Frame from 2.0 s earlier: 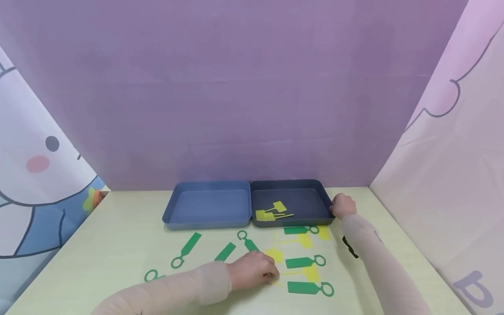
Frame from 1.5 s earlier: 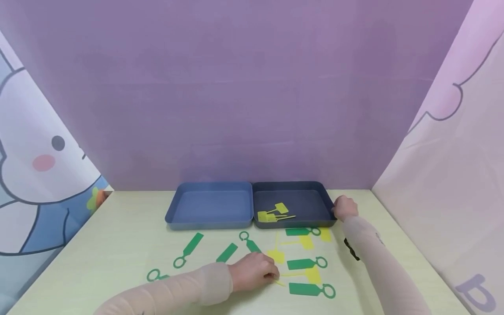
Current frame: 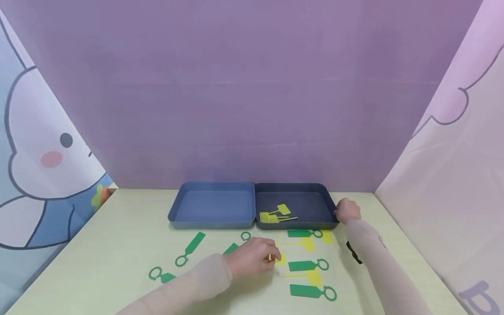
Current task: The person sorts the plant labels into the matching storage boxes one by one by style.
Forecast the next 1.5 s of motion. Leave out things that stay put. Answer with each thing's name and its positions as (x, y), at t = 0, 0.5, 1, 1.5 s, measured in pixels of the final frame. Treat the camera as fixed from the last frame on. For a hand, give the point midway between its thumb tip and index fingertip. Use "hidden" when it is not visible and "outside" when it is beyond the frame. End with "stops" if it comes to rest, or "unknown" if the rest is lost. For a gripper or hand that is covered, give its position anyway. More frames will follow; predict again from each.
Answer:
yellow T-shaped plant label: (270, 257) (276, 234) (286, 221) (285, 214)
left hand: (276, 262) (281, 238) (285, 221) (284, 215)

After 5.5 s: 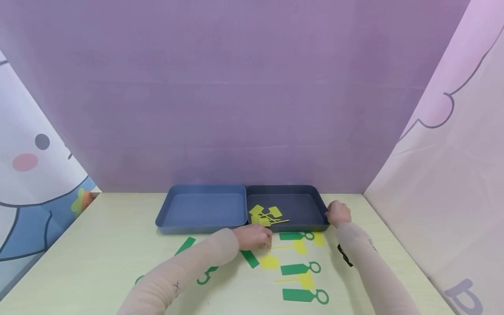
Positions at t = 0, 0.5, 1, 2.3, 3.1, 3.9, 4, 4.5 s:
yellow T-shaped plant label: (270, 262) (272, 262) (273, 261) (273, 262) (282, 238) (283, 215) (283, 215) (286, 219)
left hand: (267, 251) (264, 251) (262, 252) (260, 254) (268, 233) (269, 215) (271, 214) (274, 217)

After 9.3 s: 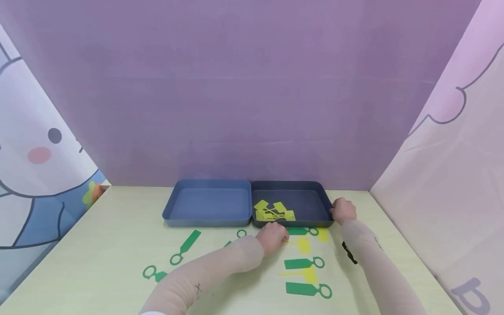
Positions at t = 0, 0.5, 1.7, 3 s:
yellow T-shaped plant label: (304, 246) (302, 243) (297, 232) (282, 196)
left hand: (279, 242) (282, 245) (278, 235) (267, 203)

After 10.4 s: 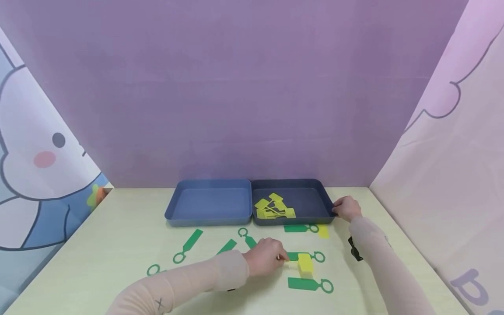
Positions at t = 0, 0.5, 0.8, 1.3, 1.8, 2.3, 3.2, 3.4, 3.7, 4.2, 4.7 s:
yellow T-shaped plant label: (305, 263) (299, 252) (297, 244) (288, 216) (282, 203) (284, 203) (287, 202) (287, 204) stops
left hand: (285, 262) (280, 252) (277, 245) (271, 220) (267, 207) (271, 206) (274, 205) (275, 205) (274, 206) stops

